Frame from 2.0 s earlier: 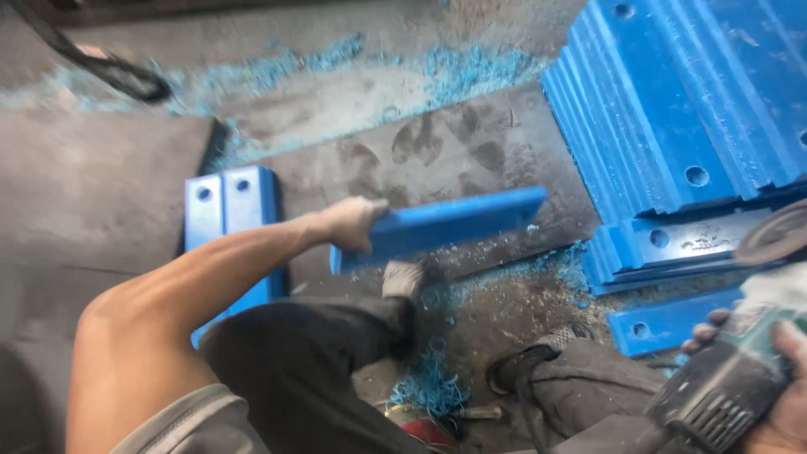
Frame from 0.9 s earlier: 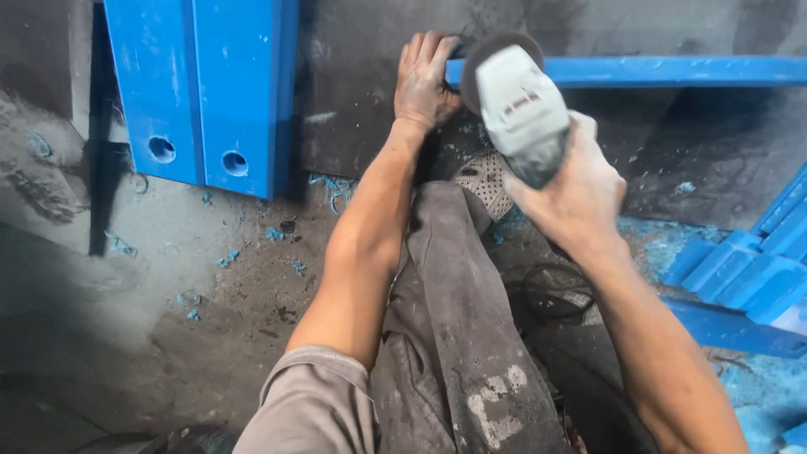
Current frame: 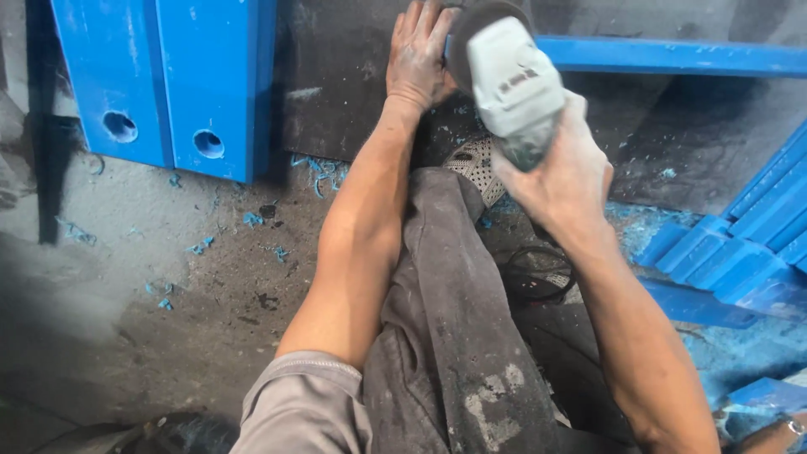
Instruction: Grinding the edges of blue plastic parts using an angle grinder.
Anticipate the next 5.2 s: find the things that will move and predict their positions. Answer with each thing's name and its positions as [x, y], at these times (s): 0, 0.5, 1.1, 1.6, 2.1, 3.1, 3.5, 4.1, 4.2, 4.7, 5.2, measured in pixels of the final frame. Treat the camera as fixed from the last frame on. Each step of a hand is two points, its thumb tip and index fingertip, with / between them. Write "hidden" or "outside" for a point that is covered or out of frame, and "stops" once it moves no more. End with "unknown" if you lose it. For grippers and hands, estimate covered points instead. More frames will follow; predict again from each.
angle grinder: [514, 101] [548, 113] [634, 121] [575, 94] [658, 103] [713, 91] [738, 133] [778, 163] [778, 152] [569, 96] [669, 108]
blue plastic plate with two holes: [637, 55] [629, 58] [633, 52] [605, 45] [584, 48] [592, 30] [585, 35] [586, 42] [583, 41] [596, 42] [591, 42]
left hand: [465, 59]/[456, 11] [466, 66]/[455, 14] [461, 67]/[452, 16] [447, 59]/[445, 10] [455, 57]/[447, 11] [454, 37]/[443, 10] [452, 38]/[441, 7] [460, 43]/[441, 9] [460, 44]/[442, 10] [437, 50]/[431, 3] [434, 53]/outside
right hand: [503, 153]/[564, 103] [517, 158]/[580, 121] [583, 157]/[657, 132] [553, 144]/[620, 108] [611, 139]/[684, 118] [674, 130]/[747, 107] [717, 132]/[751, 122] [769, 138]/[796, 135] [761, 137]/[798, 132] [546, 139]/[610, 102] [625, 142]/[696, 116]

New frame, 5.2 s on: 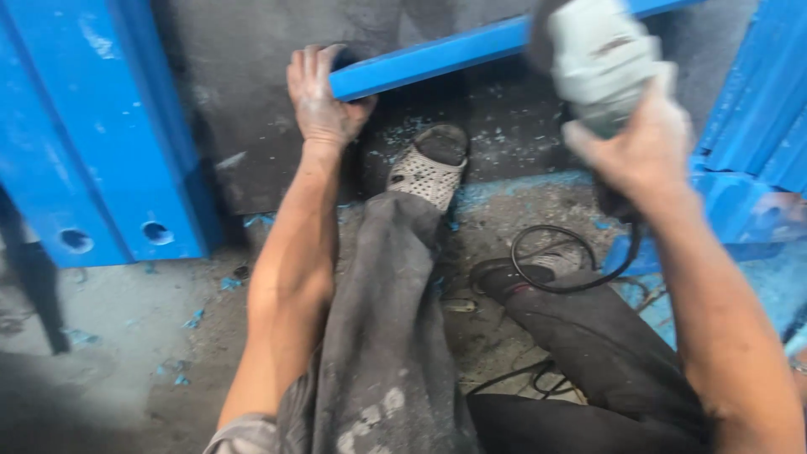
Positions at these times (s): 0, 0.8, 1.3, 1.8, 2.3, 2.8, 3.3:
angle grinder: [605, 82] [591, 65] [687, 163] [779, 257] outside outside outside
blue plastic plate with two holes: [511, 38] [525, 64] [520, 67] [528, 52] outside outside outside
left hand: [365, 93]/[343, 49] [387, 112]/[363, 70] [390, 107]/[368, 69] [358, 91]/[340, 51] [565, 25]/outside [795, 237]/outside outside
right hand: [571, 127]/[637, 83] [568, 93]/[564, 38] unknown

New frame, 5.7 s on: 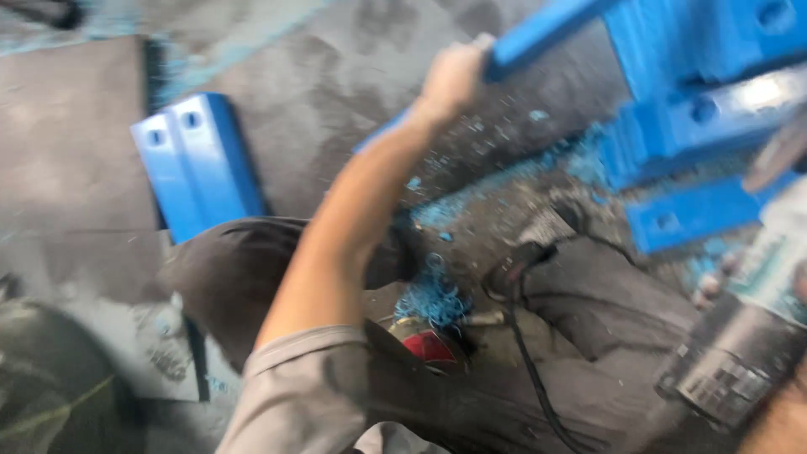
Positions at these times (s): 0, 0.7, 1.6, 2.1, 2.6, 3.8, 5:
angle grinder: [763, 296] [680, 214] [384, 131] [373, 131] [585, 130] [643, 134] [582, 207]
blue plastic plate with two holes: [517, 53] [478, 100] [458, 114] [464, 111] [429, 111] [468, 84] [460, 157]
left hand: [492, 70]/[489, 58] [365, 135]/[379, 105] [369, 148]/[349, 119] [365, 147]/[346, 118] [357, 133]/[343, 117] [467, 55]/[460, 52] [482, 164]/[482, 131]
right hand: outside/[779, 253] [669, 236]/[666, 218] [386, 160]/[400, 115] [380, 162]/[398, 121] [558, 160]/[620, 125] [629, 109]/[676, 76] [556, 275]/[619, 154]

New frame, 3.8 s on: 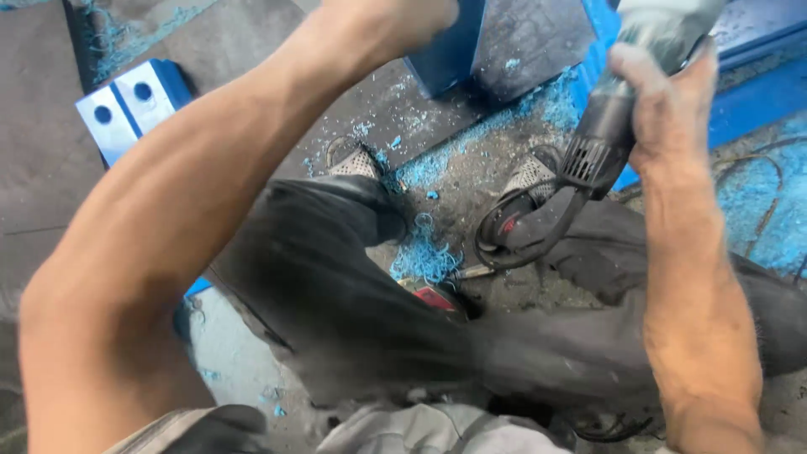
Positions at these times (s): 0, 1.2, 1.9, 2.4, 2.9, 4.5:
angle grinder: [637, 76] [605, 165] [596, 177] [591, 179] [620, 159] [727, 82]
blue plastic plate with two holes: [448, 44] [452, 127] [460, 129] [460, 131] [456, 127] [484, 83]
left hand: [442, 11]/[434, 9] [477, 131]/[474, 94] [480, 140]/[478, 99] [476, 140]/[477, 102] [475, 136]/[478, 89] [469, 135]/[469, 76]
right hand: [623, 50]/[666, 8] [581, 240]/[645, 101] [557, 252]/[584, 105] [556, 246]/[576, 105] [589, 239]/[622, 93] [641, 155]/[693, 37]

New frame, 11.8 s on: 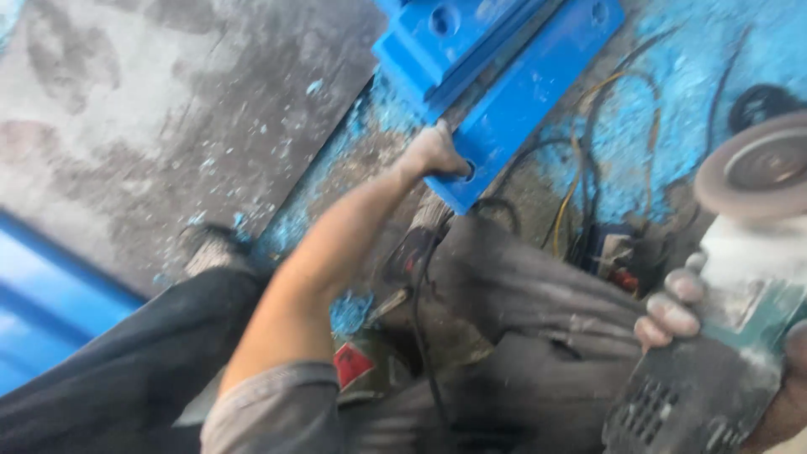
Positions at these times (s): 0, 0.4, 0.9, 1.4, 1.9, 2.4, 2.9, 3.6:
angle grinder: hidden [705, 294] [693, 304] [509, 335] [164, 266] [198, 257] [172, 271] [232, 203]
blue plastic plate with two holes: [527, 95] [370, 216] [178, 180] [194, 141] [183, 164] [172, 182] [180, 179] [175, 183]
left hand: [460, 162]/[438, 121] [316, 271]/[304, 248] [124, 302]/[94, 268] [180, 251]/[145, 227] [196, 254]/[160, 240] [195, 255]/[163, 245] [200, 251]/[167, 243] [191, 252]/[160, 249]

